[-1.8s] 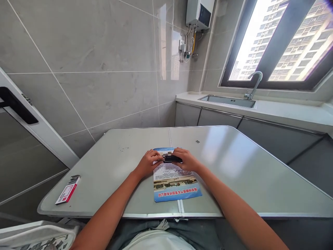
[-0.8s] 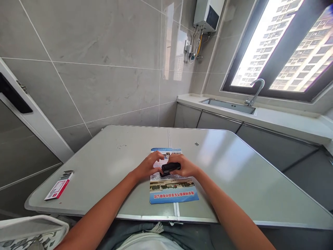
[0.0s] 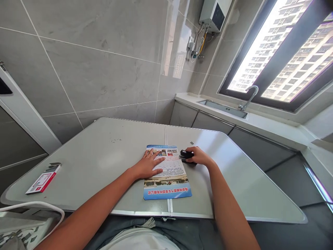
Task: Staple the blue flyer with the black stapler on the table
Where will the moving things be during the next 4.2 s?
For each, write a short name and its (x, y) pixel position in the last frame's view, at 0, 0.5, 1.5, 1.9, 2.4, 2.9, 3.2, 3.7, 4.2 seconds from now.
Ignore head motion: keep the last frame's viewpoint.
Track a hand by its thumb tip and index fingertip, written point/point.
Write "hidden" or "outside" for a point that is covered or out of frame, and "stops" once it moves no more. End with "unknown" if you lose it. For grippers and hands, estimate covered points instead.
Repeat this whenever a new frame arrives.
black stapler: (187, 156) (186, 160) (181, 158) (180, 159) (179, 159) (177, 160) (176, 160) (186, 159) (186, 147)
left hand: (163, 171)/(165, 158) (162, 172)/(165, 159) (165, 177)/(174, 166) (165, 177)/(174, 166) (166, 178)/(174, 166) (165, 177)/(173, 166) (165, 176)/(173, 166) (165, 177)/(172, 166) (159, 156)/(163, 152)
right hand: (188, 160)/(188, 158) (186, 165)/(182, 160) (177, 162)/(178, 159) (179, 163)/(176, 160) (178, 163)/(176, 160) (169, 165)/(173, 158) (170, 165)/(173, 159) (187, 162)/(188, 159) (190, 150)/(190, 149)

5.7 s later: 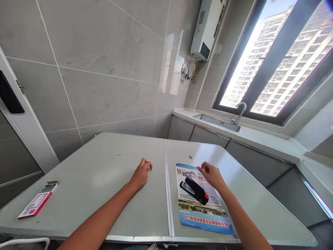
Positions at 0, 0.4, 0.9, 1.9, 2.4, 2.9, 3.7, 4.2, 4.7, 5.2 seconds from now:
black stapler: (195, 190) (195, 190) (197, 187) (183, 187) (171, 190) (157, 192) (135, 192) (141, 188) (139, 187) (144, 182)
blue flyer: (200, 197) (200, 197) (201, 192) (185, 192) (174, 194) (161, 190) (144, 190) stops
small strip of staples: (190, 157) (190, 157) (191, 156) (166, 153) (153, 151) stops
left hand: (145, 171)/(152, 170) (156, 166)/(160, 167) (188, 156)/(192, 155) (156, 153)/(157, 153) (164, 170)/(164, 166) (152, 166)/(154, 163) (138, 165)/(141, 161) (138, 163)/(141, 159) (138, 163)/(140, 162) (138, 163)/(141, 162)
right hand: (198, 166)/(203, 171) (197, 191)/(196, 183) (202, 194)/(198, 180) (188, 193)/(184, 181) (175, 196)/(174, 187) (161, 200)/(160, 191) (138, 201)/(142, 194) (143, 198)/(147, 190) (141, 194)/(143, 187) (146, 185)/(147, 180)

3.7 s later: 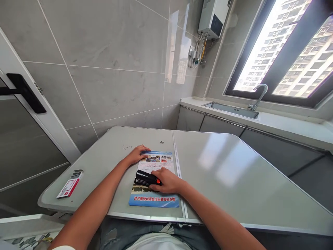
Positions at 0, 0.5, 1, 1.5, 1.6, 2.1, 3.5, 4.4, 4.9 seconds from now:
black stapler: (148, 180) (153, 177) (151, 175) (155, 171) (156, 170) (155, 170) (157, 170) (157, 170) (183, 172)
blue flyer: (156, 178) (157, 176) (157, 176) (157, 177) (156, 177) (156, 177) (157, 175) (183, 177) (183, 178)
left hand: (149, 156)/(151, 152) (148, 154)/(151, 150) (148, 154)/(151, 153) (148, 154)/(151, 153) (148, 154)/(151, 153) (149, 153)/(152, 148) (151, 151)/(152, 152) (173, 152)/(174, 151) (169, 170)/(173, 164)
right hand: (151, 188)/(155, 182) (156, 185)/(158, 178) (153, 182)/(155, 176) (158, 174)/(158, 169) (158, 173)/(158, 169) (157, 175)/(159, 171) (177, 178)/(172, 179) (204, 181)/(198, 181) (187, 177)/(185, 167)

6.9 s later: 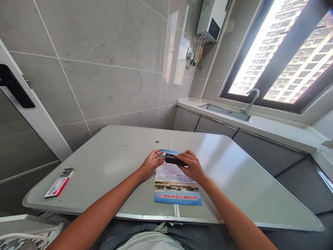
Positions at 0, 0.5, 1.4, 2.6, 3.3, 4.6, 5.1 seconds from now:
black stapler: (174, 160) (172, 162) (175, 174) (177, 175) stops
left hand: (165, 161)/(163, 151) (162, 159)/(165, 157) (165, 160)/(164, 166) (167, 164)/(166, 165) (157, 154)/(157, 157) (156, 160)/(159, 157) (162, 168)/(166, 166)
right hand: (177, 164)/(174, 159) (179, 167)/(169, 164) (177, 180)/(174, 170) (177, 168)/(170, 162) (193, 158)/(191, 151) (189, 155)/(188, 155) (180, 166)/(178, 166)

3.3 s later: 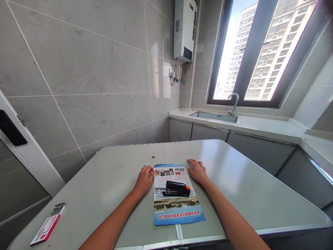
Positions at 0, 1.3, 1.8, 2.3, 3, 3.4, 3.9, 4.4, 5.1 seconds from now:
left hand: (153, 171)/(154, 173) (153, 177)/(155, 174) (159, 184)/(163, 182) (160, 191)/(161, 189) (160, 191)/(162, 191) (161, 191)/(163, 191) (161, 191)/(163, 191) (161, 192)/(164, 192) (160, 191)/(162, 184)
right hand: (191, 168)/(188, 161) (184, 166)/(184, 166) (177, 180)/(175, 180) (175, 180)/(176, 182) (175, 180)/(177, 183) (175, 180)/(177, 183) (175, 179)/(178, 183) (175, 179)/(178, 183) (173, 193)/(172, 189)

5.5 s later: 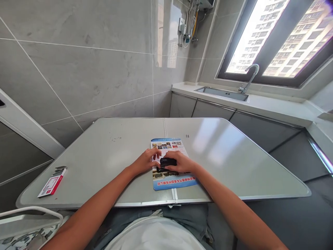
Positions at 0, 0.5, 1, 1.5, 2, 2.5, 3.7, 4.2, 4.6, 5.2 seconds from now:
black stapler: (167, 165) (167, 165) (171, 161) (190, 143) (186, 146) (187, 152) (183, 151) (182, 152) (181, 152) (179, 154)
blue flyer: (171, 165) (171, 165) (171, 165) (167, 162) (165, 163) (164, 167) (167, 170) stops
left hand: (160, 165)/(160, 159) (157, 154)/(157, 155) (159, 160)/(160, 156) (154, 160)/(155, 156) (153, 161)/(154, 157) (152, 163)/(154, 158) (157, 168)/(159, 160) stops
right hand: (166, 169)/(163, 163) (169, 169)/(164, 163) (171, 162)/(166, 153) (192, 144)/(188, 137) (186, 149)/(181, 142) (187, 155)/(183, 151) (180, 152)/(175, 149) (179, 153)/(174, 150) (178, 154)/(174, 152) (178, 155)/(178, 157)

